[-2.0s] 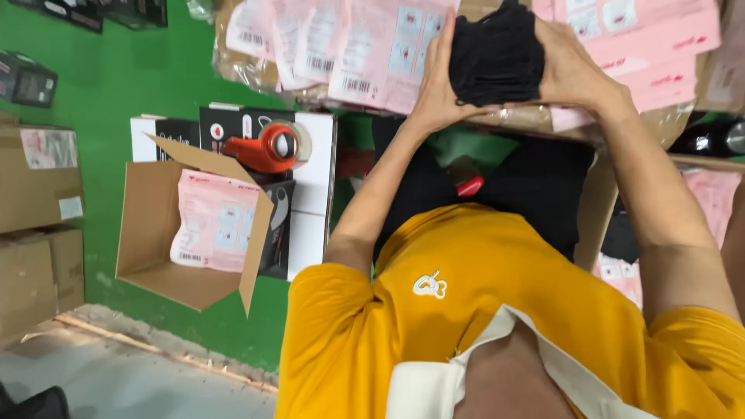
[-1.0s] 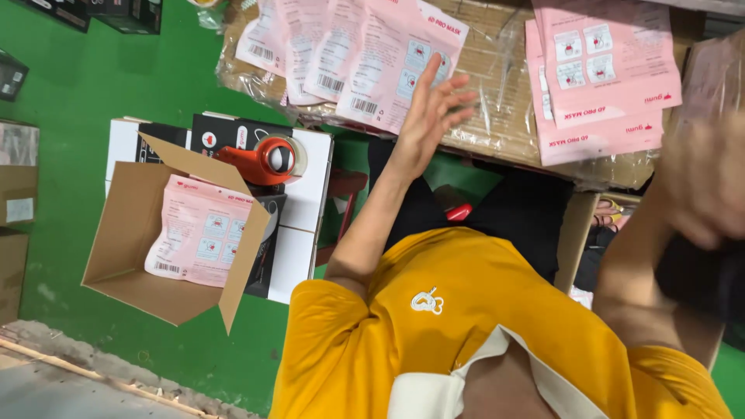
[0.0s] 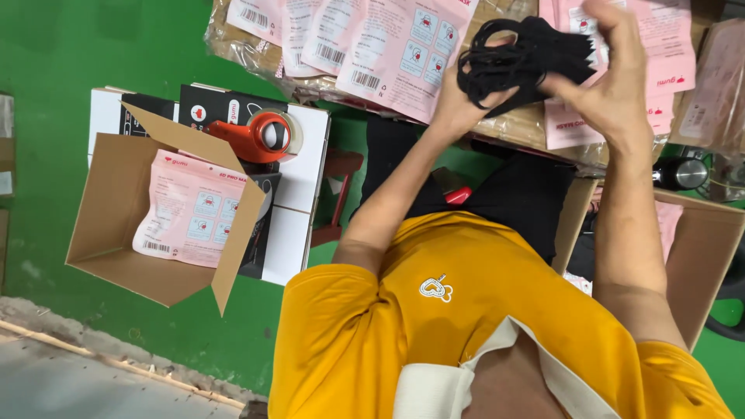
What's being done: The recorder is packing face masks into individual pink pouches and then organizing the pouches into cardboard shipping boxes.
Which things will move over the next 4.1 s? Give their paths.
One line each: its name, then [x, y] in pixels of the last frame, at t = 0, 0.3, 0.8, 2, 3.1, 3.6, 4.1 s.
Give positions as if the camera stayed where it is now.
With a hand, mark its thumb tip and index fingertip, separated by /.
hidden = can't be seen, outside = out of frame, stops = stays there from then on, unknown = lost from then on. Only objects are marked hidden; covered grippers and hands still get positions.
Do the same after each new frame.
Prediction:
stack of black face masks: [526, 61] [514, 84] outside [671, 122] hidden hidden hidden
pink mask pouch: [646, 44] [646, 44] [657, 58] [679, 111] [507, 119] [429, 30] [415, 20]
bunch of filled pink pouches: [367, 47] [367, 47] [367, 47] [367, 47] [367, 47] [312, 51] [411, 47]
left hand: [511, 97]/[500, 55] [508, 103]/[516, 72] [651, 57]/[653, 38] [653, 105]/[675, 34] [564, 75]/[552, 69] outside [408, 56]/[355, 4]
right hand: [543, 78]/[586, 11] [505, 88]/[535, 29] [736, 91]/outside [677, 139]/[668, 117] [595, 86]/[613, 87] [449, 51]/[489, 6] [434, 41]/outside

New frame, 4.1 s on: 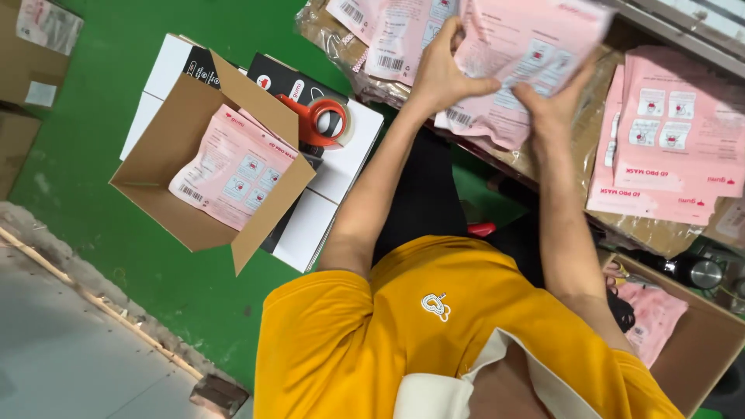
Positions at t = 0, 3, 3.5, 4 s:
bunch of filled pink pouches: [495, 81] [342, 147] [270, 207] [307, 177]
black printed cardboard mask box: [215, 157] [274, 228] [322, 194] [339, 188]
left hand: [495, 90]/[462, 27] [228, 283]/[191, 262] [206, 292]/[184, 253] [309, 225]/[267, 184]
right hand: [518, 84]/[568, 52] [386, 135]/[358, 97] [260, 235]/[201, 212] [308, 229]/[267, 196]

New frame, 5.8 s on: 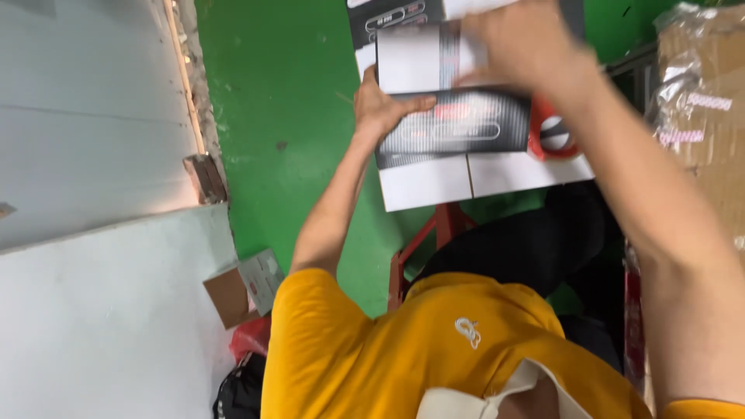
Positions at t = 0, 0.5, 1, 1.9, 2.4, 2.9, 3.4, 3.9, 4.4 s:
black printed cardboard mask box: [454, 87] [476, 91] [461, 108] [486, 132] [490, 123] [494, 115] [488, 97] [481, 102] [471, 109]
orange tape dispenser: [552, 130] [552, 130] [570, 161] [524, 184] [484, 165] [480, 159] [463, 163] [546, 253] [571, 329]
left hand: [432, 104]/[381, 66] [416, 81]/[395, 53] [412, 84]/[402, 51] [479, 50]/[478, 61] unknown
right hand: [459, 89]/[462, 28] [508, 102]/[521, 61] [556, 161]/[582, 146] [552, 182]/[552, 152] [539, 166]/[542, 143] [534, 152]/[539, 139] [525, 129]/[530, 115] [559, 184]/[558, 170] [524, 216]/[560, 201]

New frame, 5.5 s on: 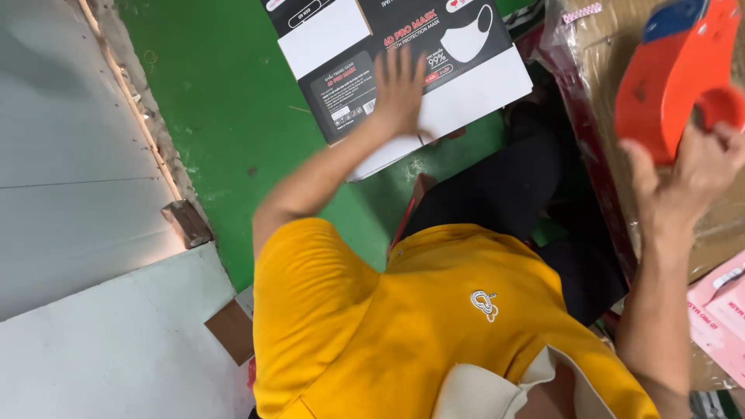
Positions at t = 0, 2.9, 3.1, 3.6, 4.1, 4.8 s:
orange tape dispenser: [678, 72] [683, 150] [683, 150] [665, 95] [557, 94] [365, 92]
black printed cardboard mask box: [402, 70] [414, 109] [409, 110] [389, 103] [408, 106] [418, 119]
left hand: [439, 129]/[422, 53] [382, 94]/[321, 45] [366, 86]/[290, 36] [341, 79]/[303, 41] [360, 75]/[328, 41] [281, 71]/[333, 77]
right hand: [621, 144]/[678, 115] [486, 38]/[499, 49] [466, 100]/[472, 82] [632, 136]/[695, 113] unknown

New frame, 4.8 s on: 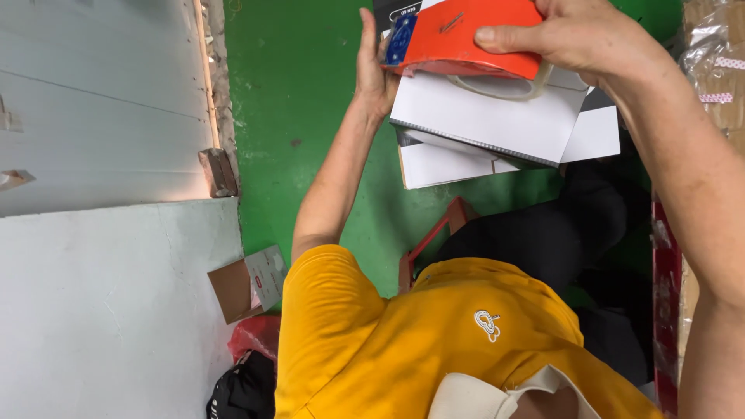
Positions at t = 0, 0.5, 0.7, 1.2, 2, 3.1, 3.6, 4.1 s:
orange tape dispenser: [468, 44] [470, 41] [470, 41] [498, 22] outside outside stops
black printed cardboard mask box: [489, 99] [487, 99] [489, 97] [471, 73] outside outside outside [403, 13]
left hand: [364, 13]/[413, 34] [412, 64]/[411, 41] [409, 61]/[414, 45] [392, 56]/[383, 27] [428, 71]/outside [394, 74]/[391, 76] [432, 46]/[435, 2] [412, 98]/[421, 66]
right hand: [485, 39]/[480, 22] [480, 32]/[485, 23] [481, 32]/[496, 27] [542, 30]/[546, 7] [543, 25]/[568, 7] [497, 31]/outside outside outside

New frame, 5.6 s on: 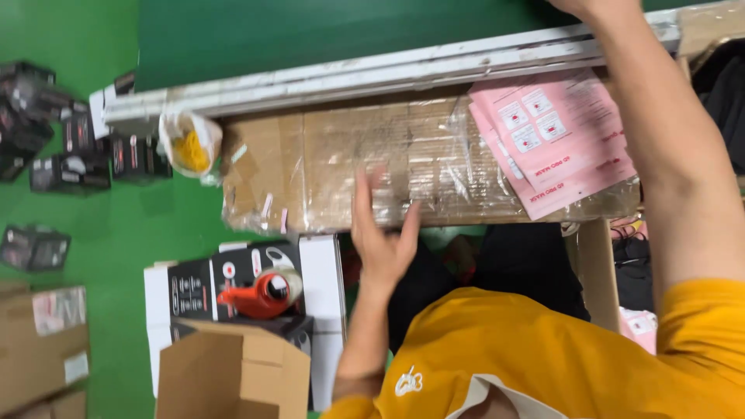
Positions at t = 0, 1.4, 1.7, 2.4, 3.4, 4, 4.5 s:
stack of black face masks: hidden [437, 166] [571, 141] [425, 165] [515, 197] [739, 169] [693, 154]
left hand: [416, 205]/[358, 175] [434, 193]/[407, 163] [378, 216]/[360, 185] [359, 192]/[414, 162] [506, 208]/[508, 182] [591, 138]/[588, 133] [581, 131]/[580, 130]
right hand: [540, 21]/[553, 9] [469, 159]/[459, 141] [589, 109]/[614, 91] [452, 143]/[454, 137] [514, 202]/[513, 174] [701, 180]/outside [637, 179]/[664, 153]

